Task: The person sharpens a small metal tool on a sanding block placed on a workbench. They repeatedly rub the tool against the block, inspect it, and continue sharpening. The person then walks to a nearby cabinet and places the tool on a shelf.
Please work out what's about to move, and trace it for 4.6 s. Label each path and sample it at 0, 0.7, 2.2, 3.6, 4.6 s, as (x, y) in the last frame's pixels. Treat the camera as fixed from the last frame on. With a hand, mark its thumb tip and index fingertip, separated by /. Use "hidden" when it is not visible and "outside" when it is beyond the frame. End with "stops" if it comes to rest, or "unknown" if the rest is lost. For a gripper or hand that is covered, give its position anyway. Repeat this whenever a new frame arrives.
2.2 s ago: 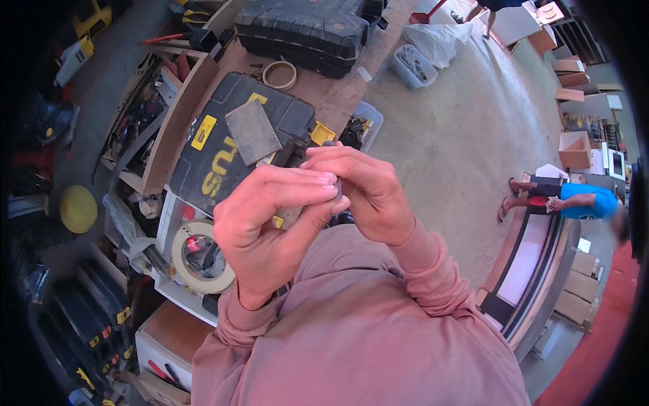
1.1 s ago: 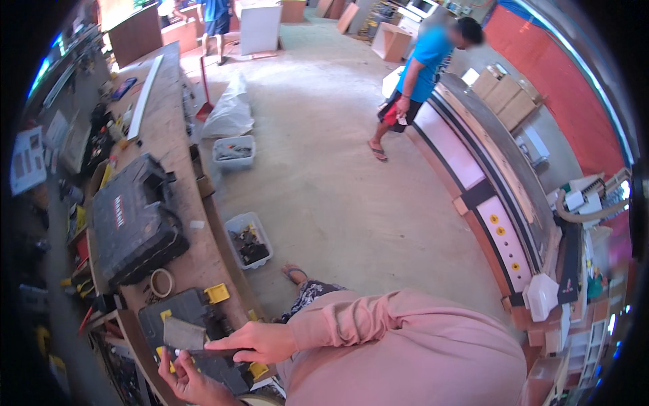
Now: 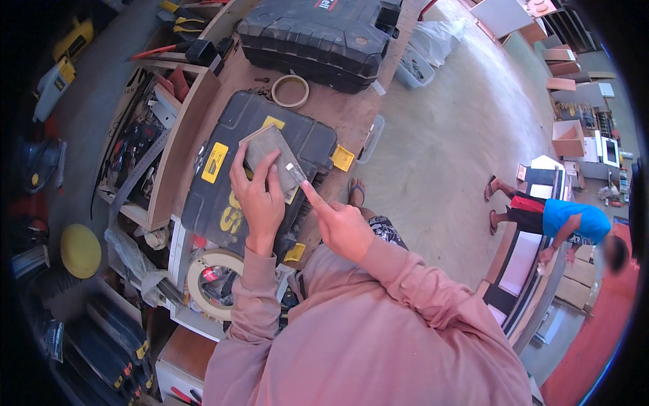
flat metal chisel blade: (300, 180) (298, 179) (287, 160) (503, 85) (457, 15)
left hand: (271, 168)/(273, 153) (279, 183)/(288, 168) (252, 138)/(252, 131) (492, 65)/(494, 73) outside
right hand: (318, 219)/(306, 179) (313, 218)/(303, 177) (307, 197)/(293, 159) (505, 92)/(500, 84) (466, 20)/(462, 19)

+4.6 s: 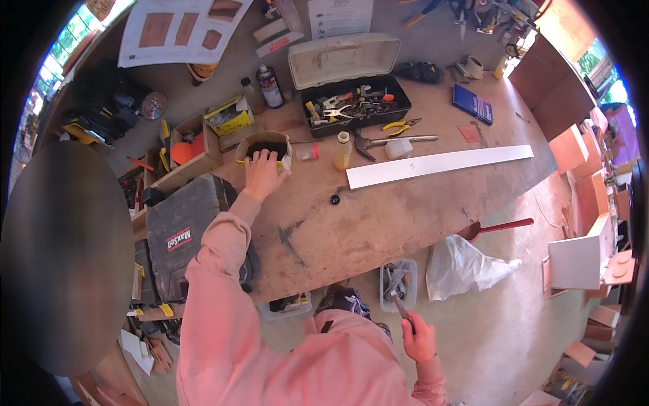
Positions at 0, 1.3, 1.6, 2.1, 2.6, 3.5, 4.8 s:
flat metal chisel blade: (402, 309) (380, 257) (381, 254) (410, 288) (408, 361) (406, 312) (412, 321)
left hand: (284, 171)/(276, 159) (245, 144)/(250, 127) (260, 127)/(257, 105) (430, 313)/(449, 297) (427, 352)/(441, 342) (410, 229)/(413, 215) (416, 230)/(421, 206)
right hand: (402, 322)/(403, 316) (379, 273)/(383, 268) (378, 271)/(382, 267) (400, 298)/(404, 294) (396, 364)/(399, 363) (395, 317)/(399, 315) (402, 324)/(422, 312)

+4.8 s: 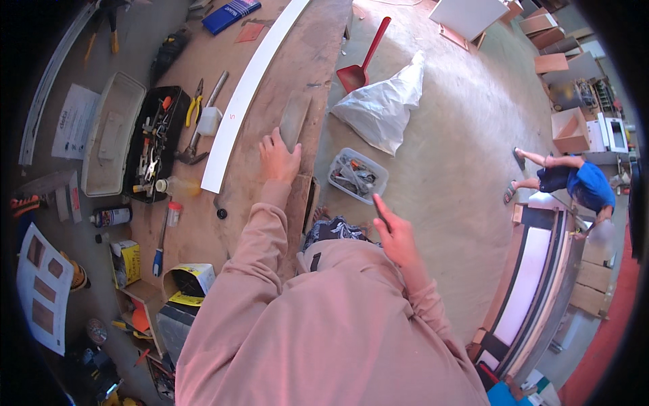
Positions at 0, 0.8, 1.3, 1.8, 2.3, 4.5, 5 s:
flat metal chisel blade: (381, 210) (356, 191) (349, 193) (324, 168) (306, 169) (318, 182) (318, 169)
long grey-brown sharpening block: (293, 122) (274, 119) (263, 118) (292, 148) stops
left hand: (298, 146)/(277, 128) (264, 138)/(260, 129) (272, 145)/(261, 123) (291, 172)/(283, 165) (302, 167)/(293, 160) (319, 189)/(300, 170) (315, 172)/(300, 151)
right hand: (377, 221)/(379, 194) (351, 202)/(354, 175) (345, 204)/(346, 178) (330, 190)/(326, 168) (313, 180)/(314, 182) (334, 196)/(335, 211) (331, 181)/(333, 198)

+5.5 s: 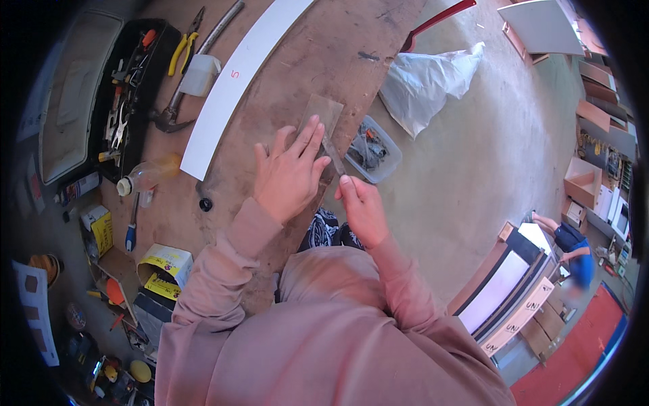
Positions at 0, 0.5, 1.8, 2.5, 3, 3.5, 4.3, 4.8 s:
flat metal chisel blade: (334, 157) (331, 163) (329, 155) (322, 163) (314, 191) (322, 162) (325, 154) (320, 182)
left hand: (320, 173)/(318, 137) (323, 173)/(317, 135) (316, 163)/(322, 133) (310, 168)/(318, 139) (300, 177)/(306, 153) (308, 157)/(316, 132) (311, 161)/(322, 133) (311, 163)/(320, 136)
right hand: (344, 189)/(341, 209) (340, 186)/(334, 205) (332, 183)/(324, 200) (326, 189)/(318, 201) (324, 198)/(316, 213) (326, 183)/(318, 198) (327, 185)/(318, 199) (325, 187)/(317, 205)

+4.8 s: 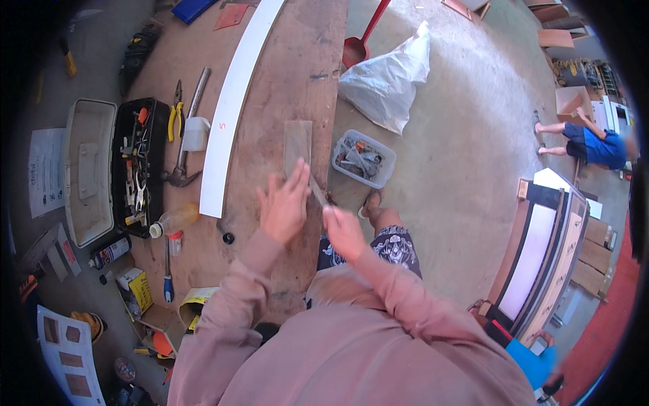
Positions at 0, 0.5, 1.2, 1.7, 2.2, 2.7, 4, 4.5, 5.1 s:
flat metal chisel blade: (317, 192) (312, 159) (347, 188) (385, 237) (393, 244) (384, 247) (383, 261) (383, 261) (353, 239)
left hand: (304, 178)/(304, 154) (305, 171)/(303, 145) (299, 190)/(296, 172) (363, 221)/(359, 206) (351, 221)/(362, 221) (371, 279)/(370, 264) (375, 307)/(371, 281) (357, 291)/(359, 286) (325, 226)/(326, 223)
right hand: (323, 195)/(323, 213) (323, 182)/(323, 198) (364, 220)/(360, 222) (408, 255)/(411, 240) (412, 256)/(417, 248) (394, 233)/(396, 228) (397, 237)/(397, 232) (396, 239)/(396, 233) (364, 248)/(362, 233)

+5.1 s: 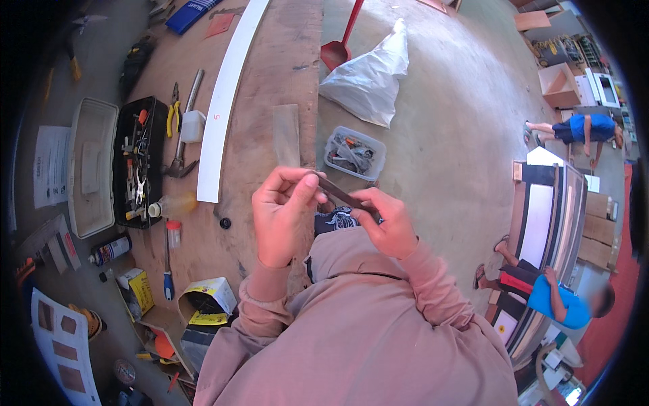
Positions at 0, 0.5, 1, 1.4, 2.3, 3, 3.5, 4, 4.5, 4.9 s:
flat metal chisel blade: (342, 195) (308, 171) (314, 165) (312, 155) (307, 161) (307, 166) (300, 135) (307, 167) (300, 138) (298, 136)
left hand: (311, 176)/(313, 175) (298, 182)/(285, 165) (321, 174)/(301, 146) (314, 169)/(302, 144) (304, 158)/(295, 140) (298, 166)/(292, 145) (301, 149)/(294, 125) (303, 166)/(291, 146) (302, 151)/(290, 130) (302, 150)/(289, 128)
right hand: (355, 209)/(352, 194) (322, 188)/(318, 192) (323, 177)/(320, 184) (322, 169)/(325, 186) (312, 163)/(316, 179) (310, 165)/(314, 183) (311, 155)/(312, 171) (312, 165)/(315, 181) (312, 155)/(316, 171) (312, 154)/(316, 170)

